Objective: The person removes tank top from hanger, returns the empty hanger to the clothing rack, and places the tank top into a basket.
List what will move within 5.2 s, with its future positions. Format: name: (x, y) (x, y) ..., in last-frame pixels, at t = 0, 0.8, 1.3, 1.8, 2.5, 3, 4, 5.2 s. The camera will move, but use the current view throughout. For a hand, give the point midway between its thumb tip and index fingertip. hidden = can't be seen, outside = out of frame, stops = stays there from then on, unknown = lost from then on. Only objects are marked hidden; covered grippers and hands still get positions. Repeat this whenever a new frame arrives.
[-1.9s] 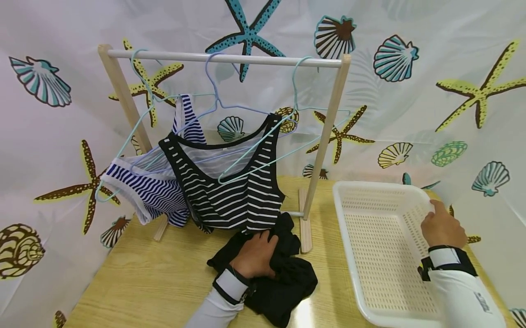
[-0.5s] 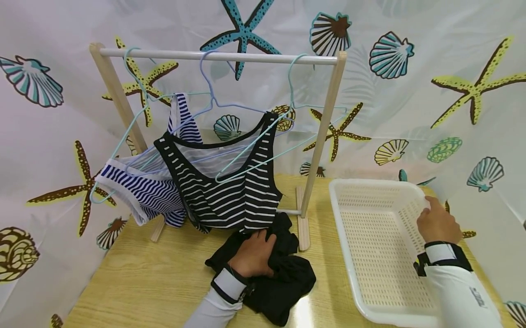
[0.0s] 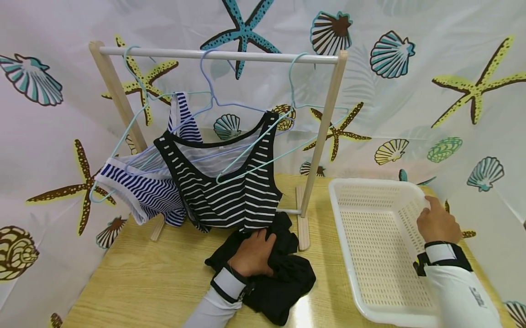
left hand: (275, 251) (275, 251) (275, 250) (275, 250) (275, 251) (276, 250) (276, 250) (278, 263)

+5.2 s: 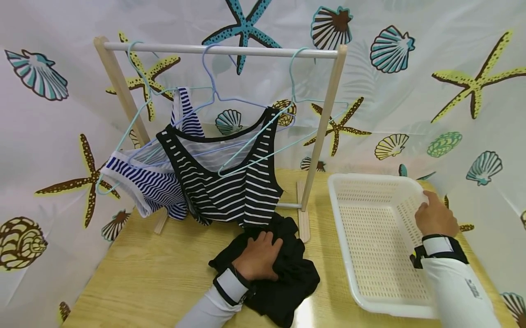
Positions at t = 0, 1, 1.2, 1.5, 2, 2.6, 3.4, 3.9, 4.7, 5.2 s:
black tank top: (277, 271) (280, 280) (280, 281) (280, 283) stops
left hand: (279, 256) (282, 266) (282, 268) (282, 270) (283, 276) (285, 281) stops

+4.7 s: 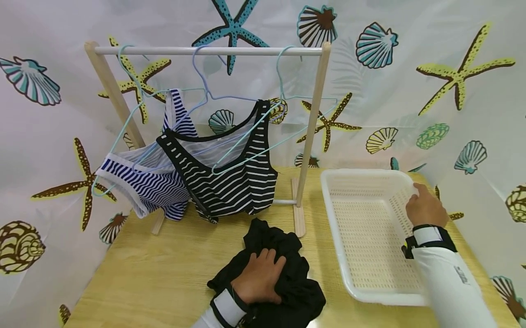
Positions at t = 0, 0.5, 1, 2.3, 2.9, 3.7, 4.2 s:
black tank top: (279, 281) (279, 279) (279, 280) (270, 275) (272, 263) (276, 249) (285, 238)
left hand: (283, 277) (283, 277) (282, 278) (279, 258) (279, 250) (283, 235) (292, 226)

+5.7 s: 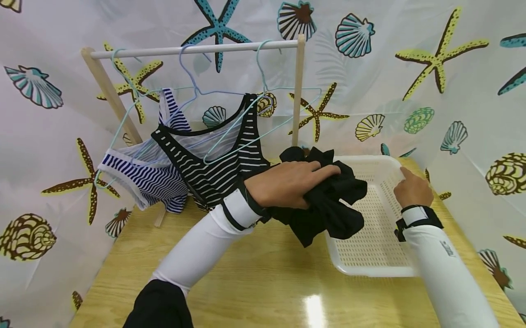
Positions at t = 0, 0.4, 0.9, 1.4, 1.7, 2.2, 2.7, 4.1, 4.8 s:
black tank top: (316, 196) (328, 191) (344, 188) (360, 187) (361, 192) (360, 193) (361, 193) (364, 217) (358, 226)
left hand: (326, 188) (334, 184) (353, 185) (367, 182) (368, 179) (373, 181) (376, 181) (380, 195) (397, 201)

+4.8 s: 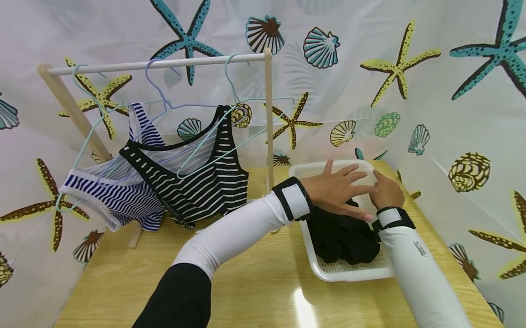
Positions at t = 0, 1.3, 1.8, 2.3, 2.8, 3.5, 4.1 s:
left hand: (369, 203) (316, 193) (294, 197) (277, 200) (252, 202) (194, 183) (140, 138)
right hand: (372, 176) (368, 176) (356, 173) (335, 165) (310, 167) (294, 166) (294, 165)

